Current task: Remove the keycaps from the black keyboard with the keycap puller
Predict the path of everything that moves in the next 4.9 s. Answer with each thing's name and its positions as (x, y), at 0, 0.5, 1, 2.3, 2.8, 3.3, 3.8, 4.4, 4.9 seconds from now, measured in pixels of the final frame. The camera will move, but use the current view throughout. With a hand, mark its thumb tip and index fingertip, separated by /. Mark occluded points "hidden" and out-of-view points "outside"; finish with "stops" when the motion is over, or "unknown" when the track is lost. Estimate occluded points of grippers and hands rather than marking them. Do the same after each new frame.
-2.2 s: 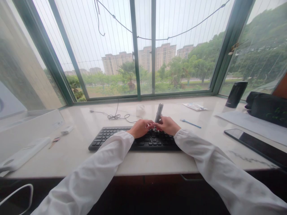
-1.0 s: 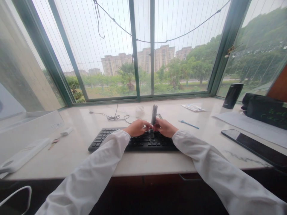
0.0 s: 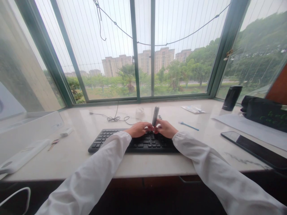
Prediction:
left hand: (151, 130)/(152, 130) (152, 129)/(153, 129) (152, 129)/(154, 129) (150, 130)/(151, 130) (150, 132)/(153, 130) (156, 146)/(155, 133) (157, 136)/(156, 133) stops

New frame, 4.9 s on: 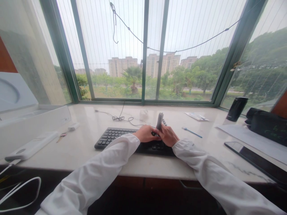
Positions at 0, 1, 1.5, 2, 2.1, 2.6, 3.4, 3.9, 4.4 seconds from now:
gray keycap puller: (159, 122) (159, 123) (174, 113) (167, 113) (166, 114) (163, 116) (180, 111) stops
left hand: (161, 139)/(159, 136) (158, 136)/(158, 135) (159, 134)/(158, 132) (156, 126)/(156, 121) (156, 126)/(155, 121) (158, 129)/(157, 125) (152, 126)/(152, 124) (156, 121)/(155, 121) (162, 121)/(161, 120)
right hand: (156, 128)/(157, 129) (156, 129)/(157, 130) (167, 118)/(167, 121) (165, 120)/(164, 124) (163, 121)/(163, 123) (157, 127)/(162, 126) (175, 114)/(174, 119) (179, 117)/(179, 121) (179, 116)/(178, 121)

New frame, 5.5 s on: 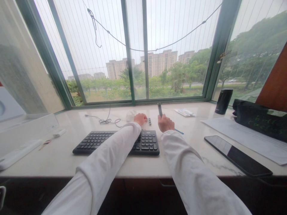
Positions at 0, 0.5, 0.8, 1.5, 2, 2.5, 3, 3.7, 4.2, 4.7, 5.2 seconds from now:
gray keycap puller: (160, 111) (160, 111) (160, 110) (150, 115) (143, 122) stops
left hand: (147, 121)/(147, 119) (147, 120)/(146, 119) (137, 118)/(137, 118) (132, 124)/(130, 125) (133, 133)/(134, 132) (134, 135)/(134, 136) (134, 137)/(136, 137) (136, 142)/(136, 137) stops
right hand: (159, 115)/(161, 119) (160, 115)/(161, 119) (160, 114)/(161, 116) (141, 122)/(145, 123) (134, 132)/(140, 130) (134, 133)/(139, 133) (135, 134)/(140, 134) (137, 137)/(139, 135) (137, 137)/(137, 134) (139, 135)/(138, 132) (139, 137)/(137, 134)

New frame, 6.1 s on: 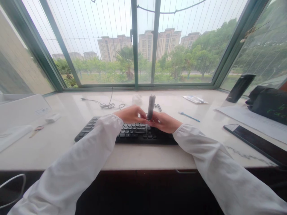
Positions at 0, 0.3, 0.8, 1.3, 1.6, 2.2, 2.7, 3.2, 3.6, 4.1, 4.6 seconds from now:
left hand: (149, 123)/(146, 123) (147, 118)/(144, 125) (147, 123)/(151, 122) (148, 122)/(147, 123) (146, 126)/(148, 122) (152, 132)/(151, 124) stops

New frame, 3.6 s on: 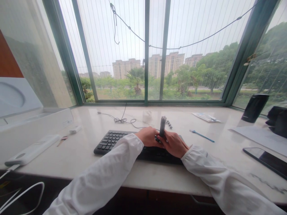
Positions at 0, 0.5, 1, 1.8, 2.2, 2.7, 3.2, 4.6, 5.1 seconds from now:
gray keycap puller: (162, 127) (162, 127) (162, 127) (171, 118) (189, 125) (187, 129) (187, 127) (182, 126) (181, 126)
black keycap: hidden hidden hidden (165, 140) (166, 129) (165, 130) (162, 128) (166, 124) (166, 125)
left hand: (163, 147)/(159, 141) (163, 147)/(158, 141) (164, 148)/(158, 140) (166, 142)/(167, 139) (164, 132)/(164, 134) (165, 132)/(165, 137) (161, 128)/(160, 131) (166, 127)/(165, 123) (167, 128)/(167, 125)
right hand: (160, 136)/(159, 136) (159, 136)/(159, 136) (159, 135)/(159, 136) (172, 128)/(171, 126) (170, 124)/(171, 127) (167, 126)/(167, 129) (167, 126)/(167, 131) (183, 124)/(182, 126) (183, 125)/(181, 127)

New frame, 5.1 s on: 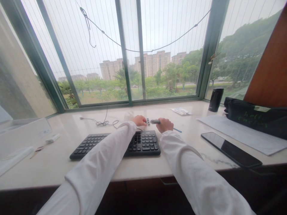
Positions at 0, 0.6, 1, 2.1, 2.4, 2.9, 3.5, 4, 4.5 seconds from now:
gray keycap puller: (157, 122) (157, 122) (158, 122) (163, 115) (160, 116) (146, 119) (145, 126) stops
left hand: (147, 125)/(147, 123) (147, 125)/(147, 122) (145, 122)/(144, 119) (133, 156)/(141, 133) (133, 158)/(140, 132) (135, 154)/(140, 130) (134, 137)/(132, 139) (134, 142)/(136, 141) (133, 143)/(135, 143)
right hand: (158, 121)/(158, 123) (158, 121)/(158, 123) (157, 119)/(160, 120) (155, 115)/(158, 119) (151, 116)/(155, 121) (139, 126)/(144, 130) (133, 135)/(144, 133) (133, 135)/(143, 135) (132, 136)/(143, 136)

